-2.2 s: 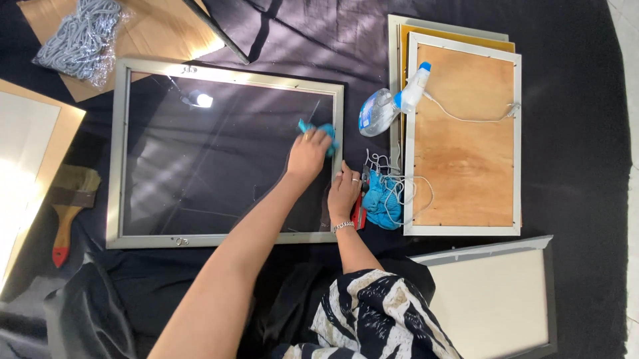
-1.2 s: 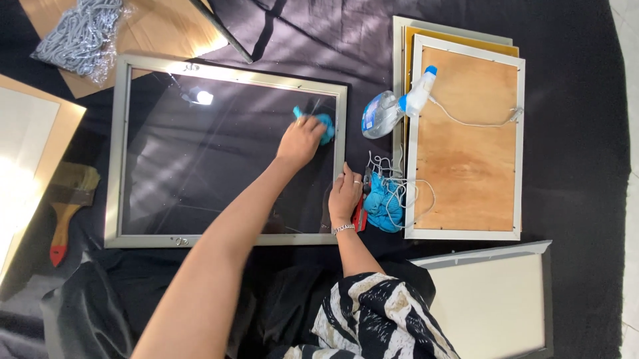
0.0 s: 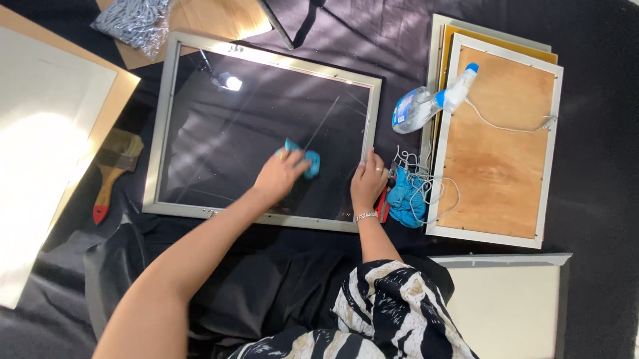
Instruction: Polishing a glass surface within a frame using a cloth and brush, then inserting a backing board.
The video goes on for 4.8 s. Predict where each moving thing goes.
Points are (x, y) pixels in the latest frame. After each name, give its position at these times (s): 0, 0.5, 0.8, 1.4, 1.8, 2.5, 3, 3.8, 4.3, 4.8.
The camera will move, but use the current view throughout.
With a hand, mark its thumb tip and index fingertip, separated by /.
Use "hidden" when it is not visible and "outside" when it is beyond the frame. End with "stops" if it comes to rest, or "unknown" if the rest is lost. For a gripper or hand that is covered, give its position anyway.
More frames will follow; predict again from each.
blue polishing cloth: (306, 161) (298, 109) (295, 85) (264, 150) (270, 76) (236, 106) (216, 120) (218, 53) (191, 162) (197, 165)
left hand: (296, 168)/(306, 165) (295, 115)/(301, 111) (292, 91)/(297, 88) (256, 156)/(262, 155) (264, 79)/(270, 78) (229, 111)/(234, 110) (208, 136)/(212, 122) (207, 57)/(212, 42) (181, 175)/(193, 163) (190, 167)/(197, 157)
right hand: (364, 161)/(370, 147) (361, 154)/(371, 135) stops

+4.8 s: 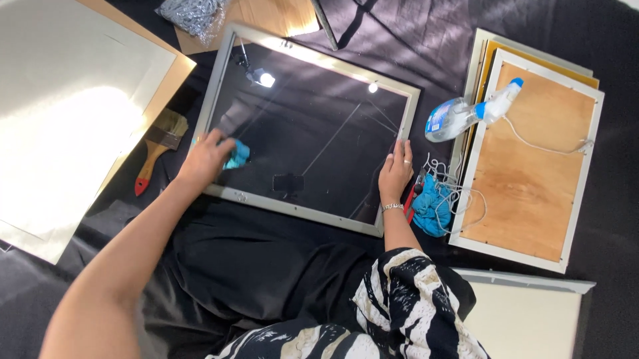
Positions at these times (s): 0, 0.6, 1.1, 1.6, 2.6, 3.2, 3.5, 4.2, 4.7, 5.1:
blue polishing cloth: (233, 154) (238, 178) (359, 200) (215, 151) (232, 124) (383, 141) (298, 102) (377, 110) (277, 63) (260, 47)
left hand: (226, 155)/(234, 146) (228, 178)/(240, 170) (374, 212)/(381, 213) (202, 155)/(207, 146) (213, 135)/(217, 135) (387, 159)/(394, 150) (280, 116)/(284, 109) (382, 134)/(381, 123) (266, 80)/(270, 75) (253, 68)/(251, 53)

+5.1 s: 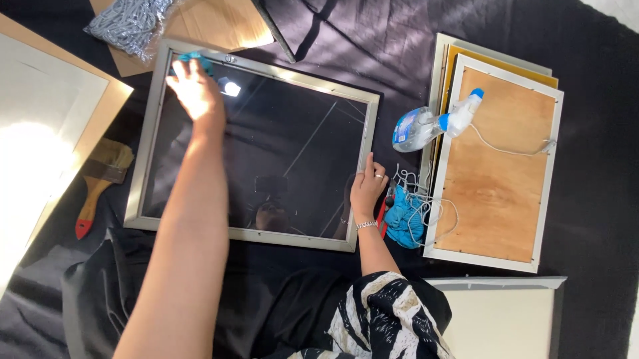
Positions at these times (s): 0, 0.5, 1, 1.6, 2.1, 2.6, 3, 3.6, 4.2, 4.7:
blue polishing cloth: (197, 64) (345, 102) (335, 187) (401, 188) (407, 186) stops
wooden paintbrush with red tip: (98, 182) (98, 182) (98, 182) (98, 182) (111, 175) (129, 156) (212, 173) (200, 197) (358, 203) (356, 210)
left hand: (202, 79)/(198, 63) (349, 121)/(353, 113) (327, 204)/(332, 199) (355, 186)/(357, 168) (106, 177)/(107, 176) (140, 166)/(119, 165) (203, 179)/(212, 184) (158, 177)/(139, 181) (170, 160)/(159, 161) (156, 160)/(161, 165)
right hand: (363, 173)/(369, 153) (366, 172)/(369, 150) (362, 172)/(370, 152) (392, 180)/(388, 170) (367, 185)/(361, 173) (359, 187)/(353, 177) (242, 199)/(218, 181) (202, 190)/(206, 188) (360, 199)/(359, 195) (351, 202)/(356, 203)

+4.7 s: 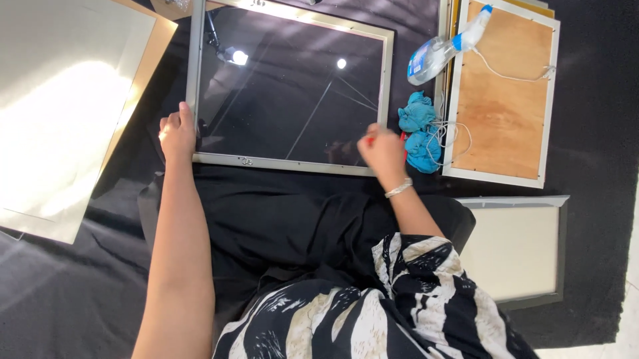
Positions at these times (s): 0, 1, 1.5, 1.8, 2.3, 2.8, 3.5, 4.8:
wooden paintbrush with red tip: (371, 140) (379, 117) (279, 121) (230, 120) (381, 141) (182, 128) (370, 104) (373, 51)
left hand: (184, 104)/(185, 116) (268, 121)/(269, 102) (284, 131)/(286, 121) (243, 123)/(235, 119) (380, 139)/(379, 136) (181, 132)/(178, 130) (361, 100)/(363, 98) (368, 47)/(362, 48)
right hand: (365, 135)/(370, 136) (378, 115)/(379, 115) (343, 148)/(341, 118) (390, 119)/(392, 113) (420, 117)/(417, 112) (409, 112)/(405, 107) (406, 115)/(401, 110) (389, 117)/(383, 112)

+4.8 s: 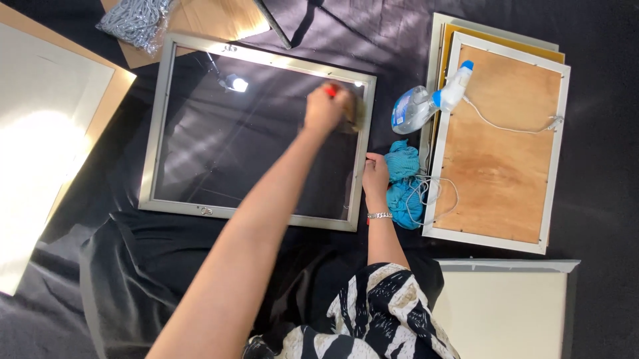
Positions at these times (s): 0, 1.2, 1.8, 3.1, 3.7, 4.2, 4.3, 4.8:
wooden paintbrush with red tip: (342, 103) (223, 61) (221, 74) (356, 114) (343, 175) (313, 207) (274, 199) (151, 181)
left hand: (345, 92)/(341, 92) (243, 50)/(240, 69) (245, 83)/(245, 72) (364, 120)/(364, 118) (348, 185)/(349, 178) (314, 203)/(312, 202) (275, 195)/(275, 193) (154, 176)/(147, 174)

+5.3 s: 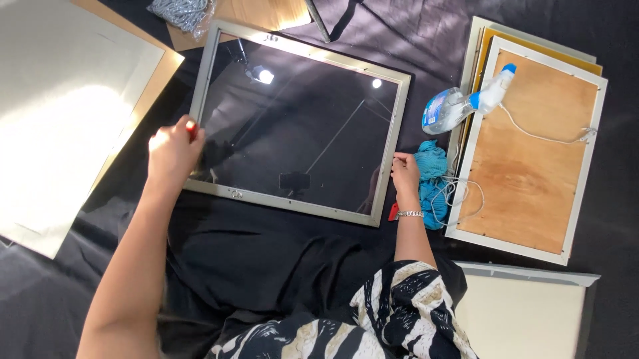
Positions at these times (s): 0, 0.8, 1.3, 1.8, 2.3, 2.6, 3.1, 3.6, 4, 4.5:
wooden paintbrush with red tip: (193, 138) (250, 50) (405, 81) (314, 84) (255, 69) (338, 123) (234, 110) (378, 153) (254, 154) (282, 150)
left hand: (202, 134)/(193, 135) (263, 52)/(262, 47) (417, 80)/(410, 79) (331, 87)/(330, 80) (265, 70)/(261, 66) (361, 124)/(359, 123) (238, 110)/(232, 106) (388, 158)/(389, 150) (275, 158)/(274, 149) (295, 159)/(293, 156)
right hand: (397, 160)/(393, 155) (396, 157)/(396, 154) (398, 157)/(396, 155) (394, 156)/(394, 155) (394, 157)/(394, 155) (393, 157)/(393, 156) (398, 158)/(394, 154) (435, 158)/(432, 151) (422, 154)/(420, 148) (428, 156)/(424, 150)

